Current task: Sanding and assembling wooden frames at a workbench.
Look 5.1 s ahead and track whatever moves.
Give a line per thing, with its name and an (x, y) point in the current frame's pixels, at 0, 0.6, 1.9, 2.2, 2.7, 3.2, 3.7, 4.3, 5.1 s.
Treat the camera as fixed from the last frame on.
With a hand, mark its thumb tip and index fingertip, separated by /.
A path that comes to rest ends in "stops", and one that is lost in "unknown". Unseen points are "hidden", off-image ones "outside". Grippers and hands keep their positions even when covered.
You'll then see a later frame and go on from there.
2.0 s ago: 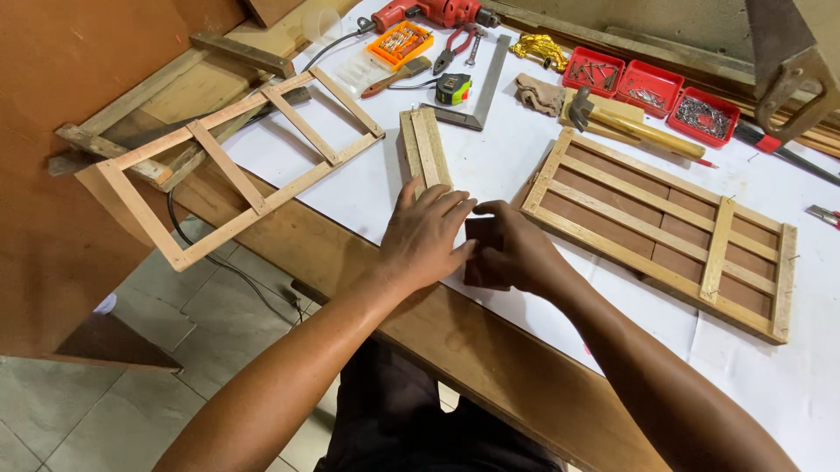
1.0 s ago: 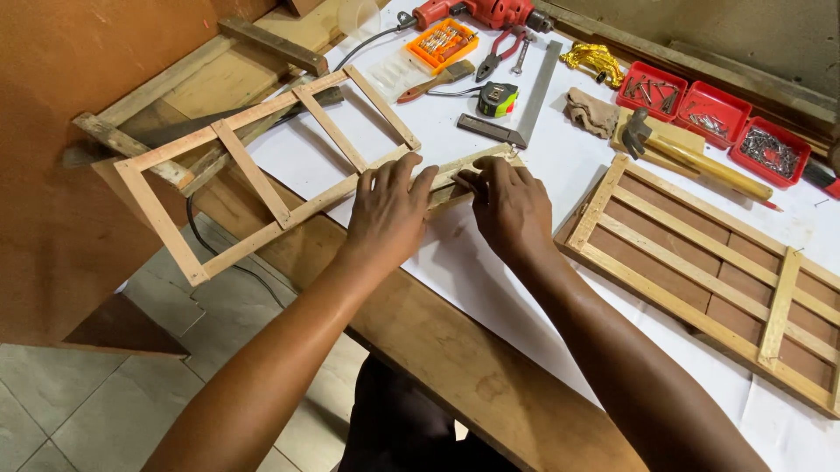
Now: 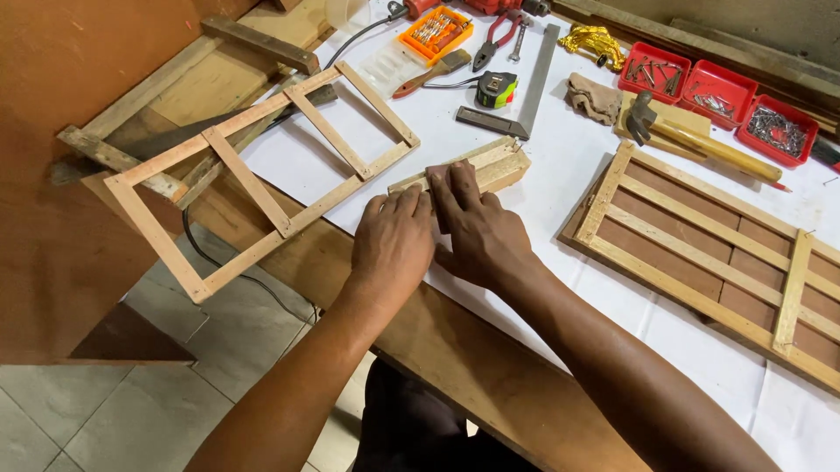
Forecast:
reddish-brown sandpaper: (449, 190) (486, 170) (429, 184) (469, 171) (462, 178) (462, 182) (460, 182) (476, 178) (443, 190)
left hand: (424, 222)/(421, 192) (417, 228)/(415, 192) (405, 229)/(402, 194) (404, 232)/(400, 193) (405, 237)/(403, 195) (399, 237)/(399, 198) (415, 244)/(401, 198) (396, 246)/(399, 198) (402, 242)/(400, 198)
right hand: (440, 239)/(434, 170) (477, 190)/(472, 157) (435, 206)/(414, 176) (477, 183)/(457, 163) (462, 208)/(460, 165) (481, 198)/(451, 173) (462, 213)/(459, 170) (491, 189)/(462, 173) (477, 208)/(440, 185)

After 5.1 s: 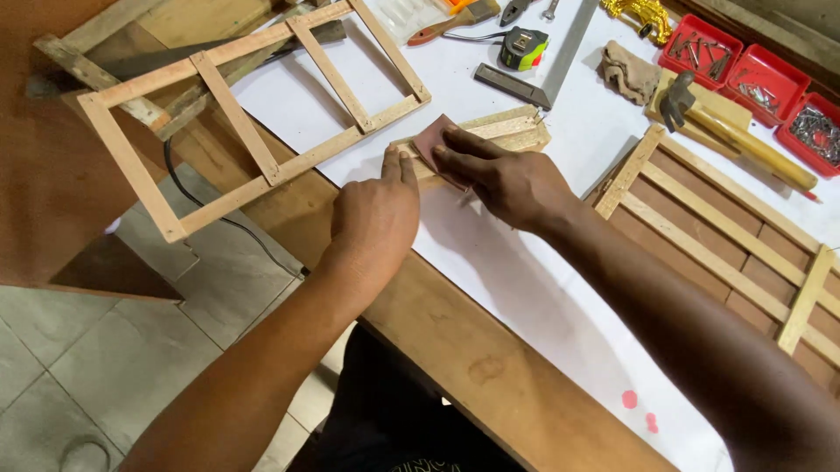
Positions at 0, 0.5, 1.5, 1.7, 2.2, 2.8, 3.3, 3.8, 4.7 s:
wooden block with thin strip on top: (470, 147) (473, 146) (472, 144) (473, 142) (472, 145) (464, 155) (481, 160) (475, 164) (474, 158)
reddish-brown sandpaper: (442, 149) (478, 136) (473, 135) (439, 141) (503, 129) (441, 141) (469, 136) (473, 144) (486, 140)
left hand: (392, 201)/(394, 154) (393, 198)/(397, 151) (394, 195)/(399, 149) (400, 193)/(402, 150) (389, 198)/(398, 146) (385, 149)/(403, 125) (477, 204)/(482, 139) (454, 187)/(485, 145) (488, 180)/(494, 138)
right hand: (476, 174)/(439, 143) (469, 176)/(473, 129) (468, 177)/(469, 130) (445, 178)/(434, 138) (519, 149)/(494, 130) (435, 189)/(446, 159) (510, 178)/(513, 151) (508, 191)/(514, 152) (505, 190)/(512, 154)

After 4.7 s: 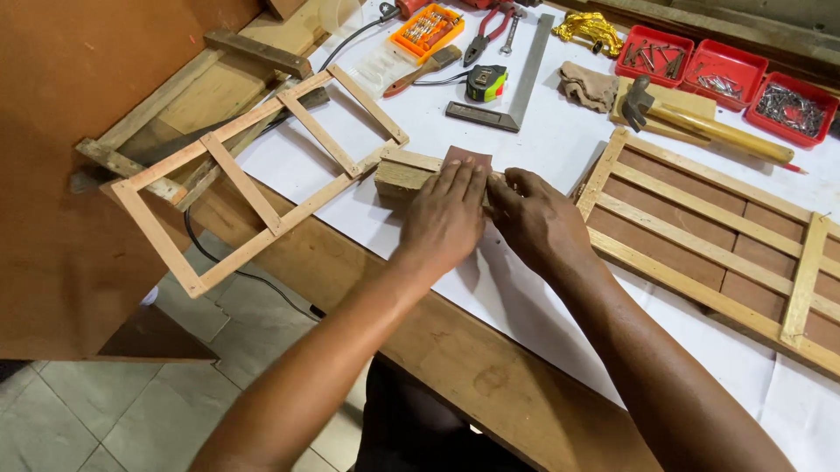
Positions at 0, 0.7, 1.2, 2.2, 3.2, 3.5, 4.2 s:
reddish-brown sandpaper: (466, 168) (409, 164) (458, 172) (462, 172) (462, 172) (409, 154) (466, 169)
left hand: (474, 204)/(473, 165) (436, 200)/(418, 159) (444, 215)/(460, 174) (446, 213)/(463, 171) (452, 213)/(468, 170) (412, 196)/(420, 156) (454, 208)/(467, 167)

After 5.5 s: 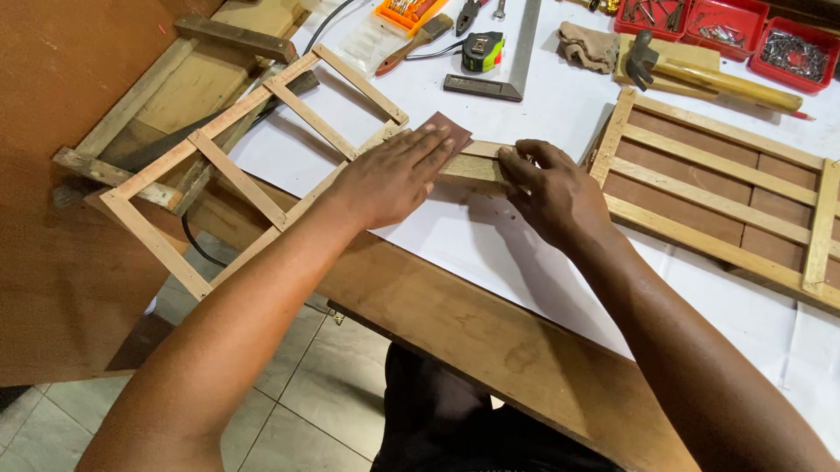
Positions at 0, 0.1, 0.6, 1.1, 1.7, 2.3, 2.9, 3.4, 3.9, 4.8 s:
wooden block with thin strip on top: (465, 161) (461, 160) (455, 159) (463, 160) (458, 155) (466, 163) (462, 165) (463, 165) (460, 166) (461, 179)
reddish-brown sandpaper: (442, 136) (424, 134) (455, 143) (454, 135) (458, 141) (432, 136) (475, 150) (416, 141) (471, 157) (419, 167)
left hand: (430, 182)/(446, 138) (415, 178)/(427, 133) (477, 179)/(462, 139) (440, 179)/(458, 135) (478, 189)/(469, 140) (423, 177)/(438, 132) (493, 199)/(485, 151) (410, 188)/(422, 142) (489, 201)/(475, 156) (405, 202)/(394, 162)
right hand: (505, 182)/(499, 152) (504, 183)/(499, 154) (500, 184)/(494, 150) (504, 186)/(497, 154) (501, 184)/(496, 153) (508, 184)/(499, 155) (508, 180)/(499, 151) (510, 183)/(500, 155) (512, 182)/(500, 156) (426, 228)/(414, 172)

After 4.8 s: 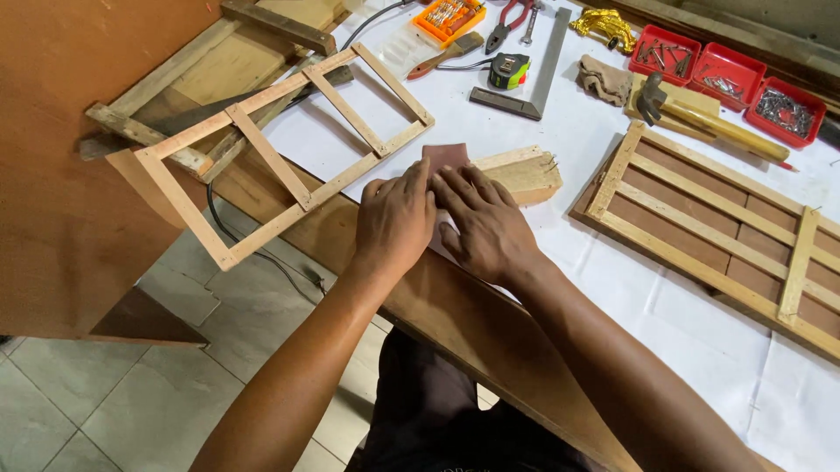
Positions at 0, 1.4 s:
reddish-brown sandpaper: (446, 165) (522, 152)
left hand: (427, 198)/(422, 159) (443, 227)/(436, 177)
right hand: (445, 224)/(440, 170) (521, 210)/(514, 155)

